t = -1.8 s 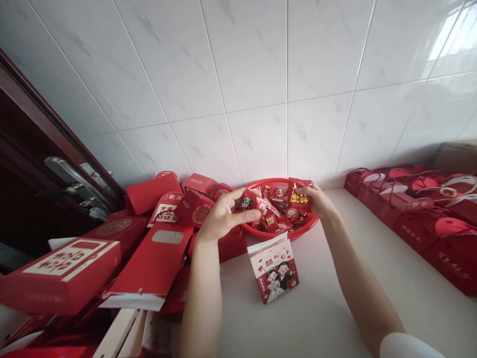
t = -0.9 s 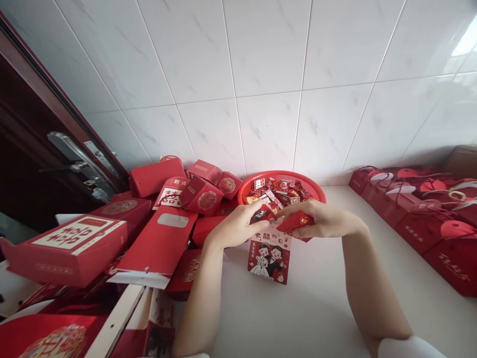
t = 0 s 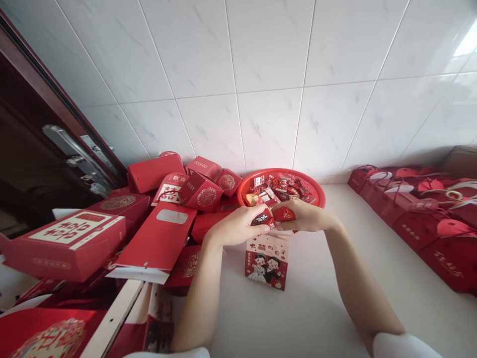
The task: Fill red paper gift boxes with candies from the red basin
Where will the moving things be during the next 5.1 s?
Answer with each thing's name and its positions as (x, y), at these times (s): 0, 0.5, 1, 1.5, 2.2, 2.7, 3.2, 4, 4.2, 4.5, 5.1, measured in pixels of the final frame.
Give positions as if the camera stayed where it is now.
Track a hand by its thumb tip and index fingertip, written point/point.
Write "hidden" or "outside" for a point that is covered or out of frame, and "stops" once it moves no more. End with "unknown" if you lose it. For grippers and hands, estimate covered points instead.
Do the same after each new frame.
gift box with bride and groom cartoon: (268, 261) (273, 245) (279, 244) (274, 250) (277, 246) (278, 242) (283, 252) (281, 255) (280, 254) (279, 252) (280, 246)
handful of small wrapped candies: (263, 218) (264, 222) (270, 226) (264, 215) (266, 221) hidden hidden hidden hidden hidden hidden
red candy packets with gold lettering: (283, 214) (283, 205) (286, 205) (285, 207) (288, 204) (296, 198) (289, 196) (284, 229) (280, 228) hidden hidden
left hand: (271, 227)/(269, 223) (272, 229)/(269, 231) (278, 230)/(289, 230) (280, 219)/(273, 222) (277, 227)/(276, 231) (271, 234)/(273, 214) (276, 243)/(283, 231) (280, 248)/(280, 227) (280, 245)/(278, 225) (278, 243)/(280, 222) (280, 231)/(277, 220)
right hand: (277, 229)/(268, 219) (275, 214)/(266, 207) (277, 215)/(269, 208) (276, 217)/(270, 212) (279, 216)/(271, 209) (287, 207)/(282, 200) (291, 201)/(291, 194) (287, 227)/(277, 227) (288, 227)/(277, 226) (283, 224)/(272, 225) (288, 215)/(283, 221)

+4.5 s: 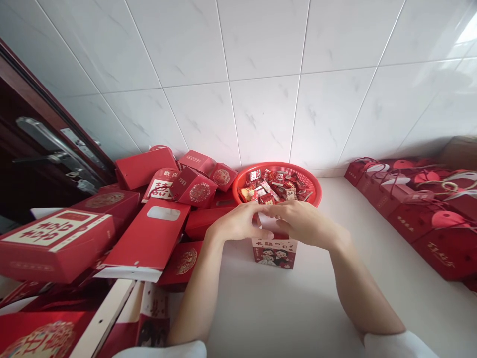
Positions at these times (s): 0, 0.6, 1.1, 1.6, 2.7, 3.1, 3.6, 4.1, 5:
gift box with bride and groom cartoon: (274, 248) (275, 241) (274, 241) (276, 238) (277, 237) (278, 237) (278, 236) (275, 230) (281, 224)
left hand: (273, 238)/(275, 217) (275, 227)/(272, 215) (275, 225)/(271, 217) (274, 226)/(271, 217) (267, 220)/(272, 218) (269, 220)/(276, 213) (266, 220)/(276, 214) (267, 209)/(274, 204) (266, 198)/(262, 178)
right hand: (278, 219)/(267, 221) (283, 211)/(278, 216) (286, 216)/(282, 213) (287, 208)/(291, 220) (290, 207)/(290, 215) (291, 207)/(291, 216) (291, 208)/(296, 216) (287, 213)/(288, 209) (291, 187)/(287, 185)

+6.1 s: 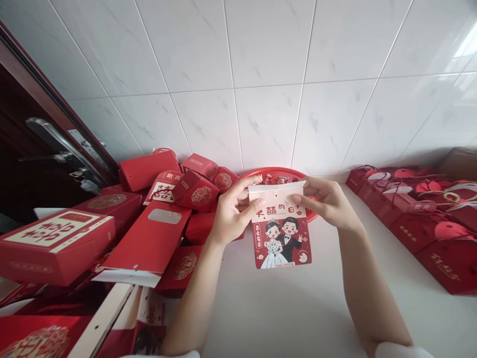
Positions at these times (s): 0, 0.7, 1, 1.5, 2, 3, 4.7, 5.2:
gift box with bride and groom cartoon: (281, 228) (279, 231) (279, 234) (285, 233) (281, 230) (278, 225) outside outside
left hand: (266, 201)/(261, 181) (268, 205)/(265, 190) (270, 207)/(265, 196) (273, 214)/(272, 193) (273, 202)/(269, 210) (267, 195)/(264, 207) (255, 195)/(258, 195) (191, 184)/(201, 183)
right hand: (293, 199)/(294, 199) (299, 185)/(297, 203) (292, 204)/(291, 201) (292, 202)/(293, 207) (291, 203)/(294, 209) (292, 198)/(294, 207) outside unknown

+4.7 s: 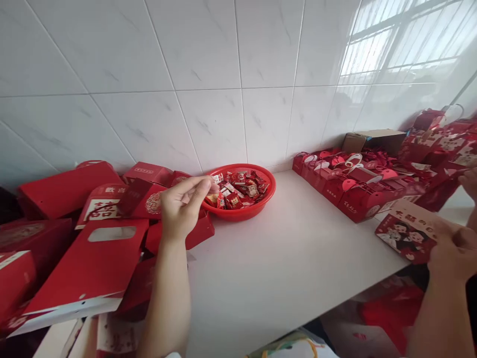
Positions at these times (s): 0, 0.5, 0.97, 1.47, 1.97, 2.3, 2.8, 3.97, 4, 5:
gift box with bride and groom cartoon: (412, 232) (393, 228) (370, 223) stops
red gift box with cord handle: (142, 285) (142, 285) (142, 285) (157, 284) (231, 242) (239, 246) (242, 245) (235, 249) (235, 249) (239, 249)
left hand: (211, 181)/(215, 182) (144, 179)/(154, 181) (137, 180)/(149, 181) (91, 198)/(111, 196) (235, 220)/(233, 228) (244, 231)/(235, 241) (228, 232)/(239, 224) (224, 245)/(214, 235) (225, 244)/(214, 235) (222, 245)/(221, 229)

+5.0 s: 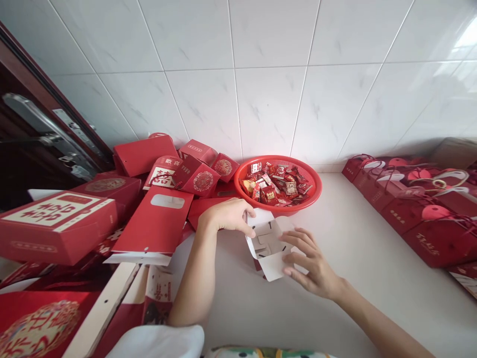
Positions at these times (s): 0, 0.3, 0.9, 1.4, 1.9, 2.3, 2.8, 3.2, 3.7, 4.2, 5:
bunch of red and white wrapped candies: hidden hidden hidden hidden (267, 183) (263, 175) (263, 177) (267, 180) (274, 193) (267, 177) (267, 171)
bunch of red and gold wrapped candies: hidden hidden hidden (280, 180) (290, 173) (292, 172) (293, 173) (296, 174) (302, 174) (301, 174) (291, 177)
left hand: (254, 238)/(253, 220) (254, 242)/(260, 219) (268, 209)/(270, 202) (263, 182)/(268, 180) (271, 192)/(269, 186) (267, 177)/(269, 175) (267, 182)/(269, 177) (265, 184)/(270, 179) (276, 205)/(279, 197) (269, 183)/(270, 170) (273, 173)/(271, 169)
right hand: (282, 270)/(284, 264) (280, 260)/(284, 256) (287, 198)/(287, 202) (276, 185)/(279, 183) (285, 170)/(289, 175) (287, 170)/(289, 174) (287, 171)/(290, 173) (292, 169)/(301, 176) (300, 168)/(303, 172) (300, 168)/(303, 172) (285, 172)/(286, 173)

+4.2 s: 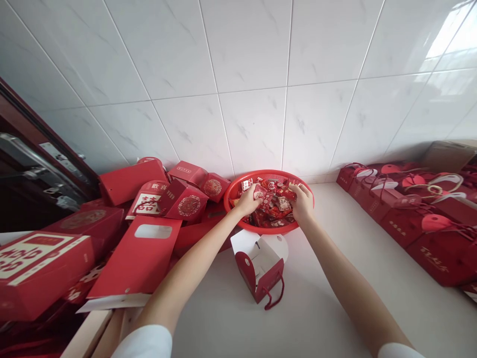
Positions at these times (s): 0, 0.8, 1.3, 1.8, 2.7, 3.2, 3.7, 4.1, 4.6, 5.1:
bunch of red and white wrapped candies: (259, 194) (257, 189) (256, 188) (267, 215) (261, 184) (275, 208) hidden hidden hidden (254, 193)
bunch of red and gold wrapped candies: (291, 191) (281, 195) (289, 193) (296, 189) stops
left hand: (261, 200)/(262, 187) (263, 191)/(261, 186) (257, 191)/(258, 182) (270, 226)/(268, 221) (265, 200)/(272, 194) (279, 221)/(285, 208) (287, 225)/(292, 212) (284, 226)/(292, 217) (276, 220)/(289, 212) (260, 205)/(268, 190)
right hand: (289, 185)/(293, 189) (273, 190)/(275, 191) (285, 186)/(286, 186) (296, 184)/(298, 184) (296, 184)/(299, 185) (299, 184)/(303, 186) (298, 185)/(301, 187) (297, 184)/(300, 185) stops

